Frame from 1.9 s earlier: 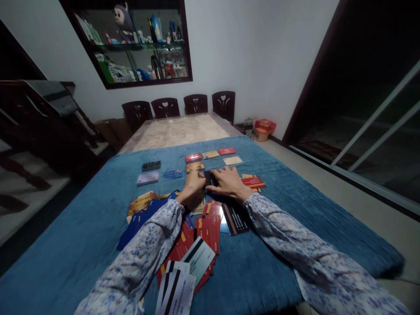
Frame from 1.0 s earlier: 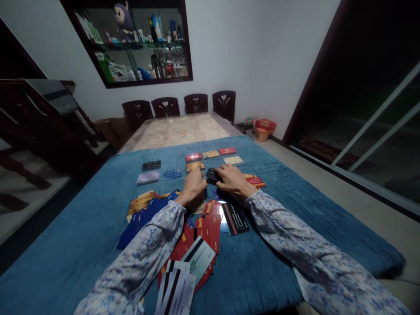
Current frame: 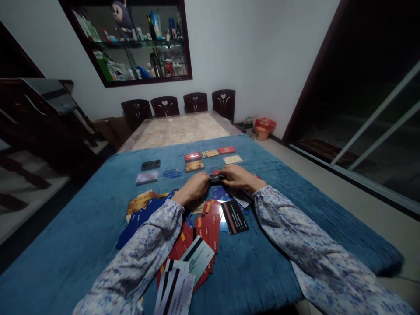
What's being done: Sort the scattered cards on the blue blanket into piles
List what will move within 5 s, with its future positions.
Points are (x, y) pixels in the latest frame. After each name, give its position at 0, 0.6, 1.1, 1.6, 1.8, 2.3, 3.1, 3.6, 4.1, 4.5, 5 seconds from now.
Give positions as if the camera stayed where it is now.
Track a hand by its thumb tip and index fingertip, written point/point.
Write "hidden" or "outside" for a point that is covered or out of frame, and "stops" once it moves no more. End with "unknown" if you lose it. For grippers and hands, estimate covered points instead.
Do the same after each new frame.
stack of black cards: (216, 179) (213, 176) (213, 175) (214, 174) (213, 174) (213, 175) (213, 176) (204, 175) (184, 175) (168, 171) (156, 167)
left hand: (207, 184)/(211, 187) (202, 179)/(210, 178) (201, 177)/(208, 172) (201, 181)/(207, 173) (201, 182)/(207, 172) (204, 183)/(208, 171) (204, 184)/(207, 174) (195, 184)/(199, 173) (174, 182)/(179, 175) (158, 179)/(163, 172) (145, 173)/(151, 168)
right hand: (223, 181)/(219, 179) (224, 173)/(219, 173) (225, 175)/(219, 169) (223, 177)/(218, 168) (223, 177)/(217, 167) (221, 179)/(217, 166) (221, 182)/(216, 171) (212, 182)/(209, 173) (193, 180)/(189, 171) (176, 176)/(177, 170) (163, 171)/(164, 164)

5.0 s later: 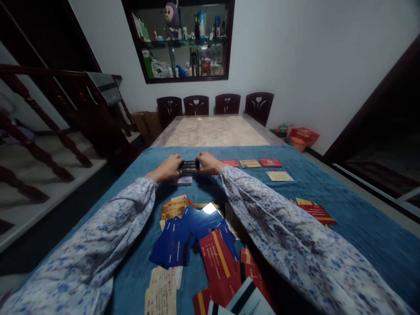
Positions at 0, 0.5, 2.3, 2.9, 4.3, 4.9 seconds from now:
right hand: (196, 172)/(197, 165) (191, 169)/(192, 163) (192, 169)/(188, 161) (198, 159)/(199, 160) (305, 197)/(299, 196) (320, 213)/(306, 201)

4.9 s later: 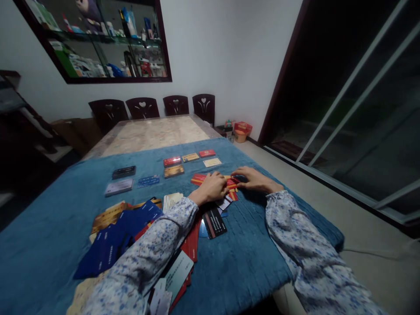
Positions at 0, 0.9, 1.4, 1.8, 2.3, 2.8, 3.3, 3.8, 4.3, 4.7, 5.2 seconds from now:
stack of red cards: (232, 183) (231, 183) (228, 181) (227, 178) (227, 176) (225, 174) (222, 171) (212, 168) (189, 161) (177, 159) (173, 160)
left hand: (228, 189)/(225, 190) (225, 190)/(225, 191) (218, 182)/(221, 186) (215, 182)/(222, 180) (215, 182)/(222, 172) (212, 179)/(219, 170) (211, 178)/(216, 166) (204, 172)/(205, 166) (182, 170)/(182, 163) (172, 168)/(171, 163) (166, 168)/(168, 164)
right hand: (236, 185)/(229, 179) (237, 185)/(232, 183) (236, 176)/(234, 181) (236, 175)/(229, 174) (235, 176)/(229, 172) (231, 181)/(227, 169) (229, 177)/(224, 166) (220, 173)/(213, 163) (198, 166)/(195, 161) (186, 163)/(185, 161) (181, 163)/(180, 161)

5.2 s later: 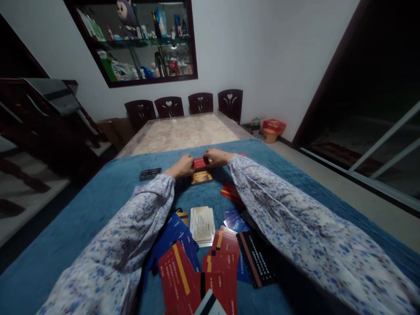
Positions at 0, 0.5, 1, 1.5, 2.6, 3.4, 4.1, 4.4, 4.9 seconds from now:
stack of gold cards: (267, 203) (267, 203) (267, 203) (267, 203) (267, 203) (267, 203) (273, 201) (271, 197) (264, 193)
left hand: (191, 170)/(193, 167) (190, 172)/(192, 170) (190, 172)/(192, 171) (190, 174)/(194, 171) (196, 171)/(199, 166) (229, 192)/(237, 186) (262, 208)/(269, 210) (266, 210)/(268, 213) (257, 199)/(257, 201)
right hand: (208, 166)/(206, 164) (207, 167)/(204, 165) (209, 167)/(201, 165) (208, 168)/(202, 165) (223, 163)/(218, 161) (256, 182)/(248, 179) (276, 190)/(262, 188) (275, 197)/(258, 194) (272, 195)/(263, 193)

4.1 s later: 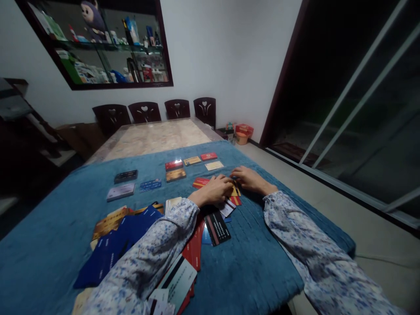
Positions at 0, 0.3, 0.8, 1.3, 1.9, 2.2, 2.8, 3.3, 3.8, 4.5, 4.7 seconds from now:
stack of gold cards: (235, 189) (233, 186) (229, 183) (227, 181) (225, 182) (225, 181) (227, 178) (226, 177) (224, 177) stops
left hand: (225, 194)/(231, 196) (228, 196)/(230, 198) (222, 188)/(223, 191) (226, 191)/(220, 191) (222, 189)/(219, 192) (221, 187)/(217, 190) (216, 183)/(220, 180) (213, 182)/(219, 174) (214, 183)/(218, 174) (215, 185)/(218, 175) (215, 185)/(216, 177)
right hand: (237, 181)/(228, 180) (237, 185)/(225, 185) (234, 185)/(228, 184) (232, 184)/(226, 183) (233, 185)/(224, 183) (231, 181)/(225, 183) (232, 177)/(225, 177) (232, 177)/(227, 174) (232, 178)/(224, 171) (229, 182)/(222, 172) (228, 182)/(221, 174)

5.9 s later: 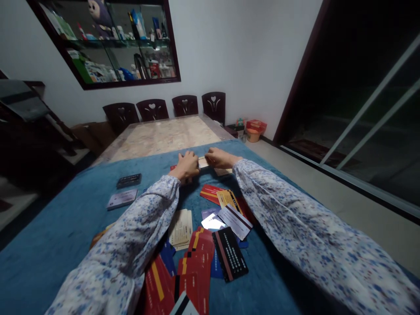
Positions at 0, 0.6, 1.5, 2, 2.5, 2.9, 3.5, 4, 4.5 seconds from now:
left hand: (197, 169)/(197, 166) (196, 169)/(195, 166) (194, 171)/(195, 168) (194, 171)/(196, 167) (195, 170)/(197, 165) (199, 173)/(205, 167) (215, 193)/(217, 184) (227, 204)/(222, 190) (226, 199)/(220, 190)
right hand: (210, 163)/(209, 164) (207, 165)/(204, 163) (209, 166)/(203, 165) (209, 166)/(204, 164) (210, 163)/(204, 160) (213, 162)/(211, 165) (226, 176)/(224, 178) (234, 189)/(231, 192) (231, 202)/(224, 204)

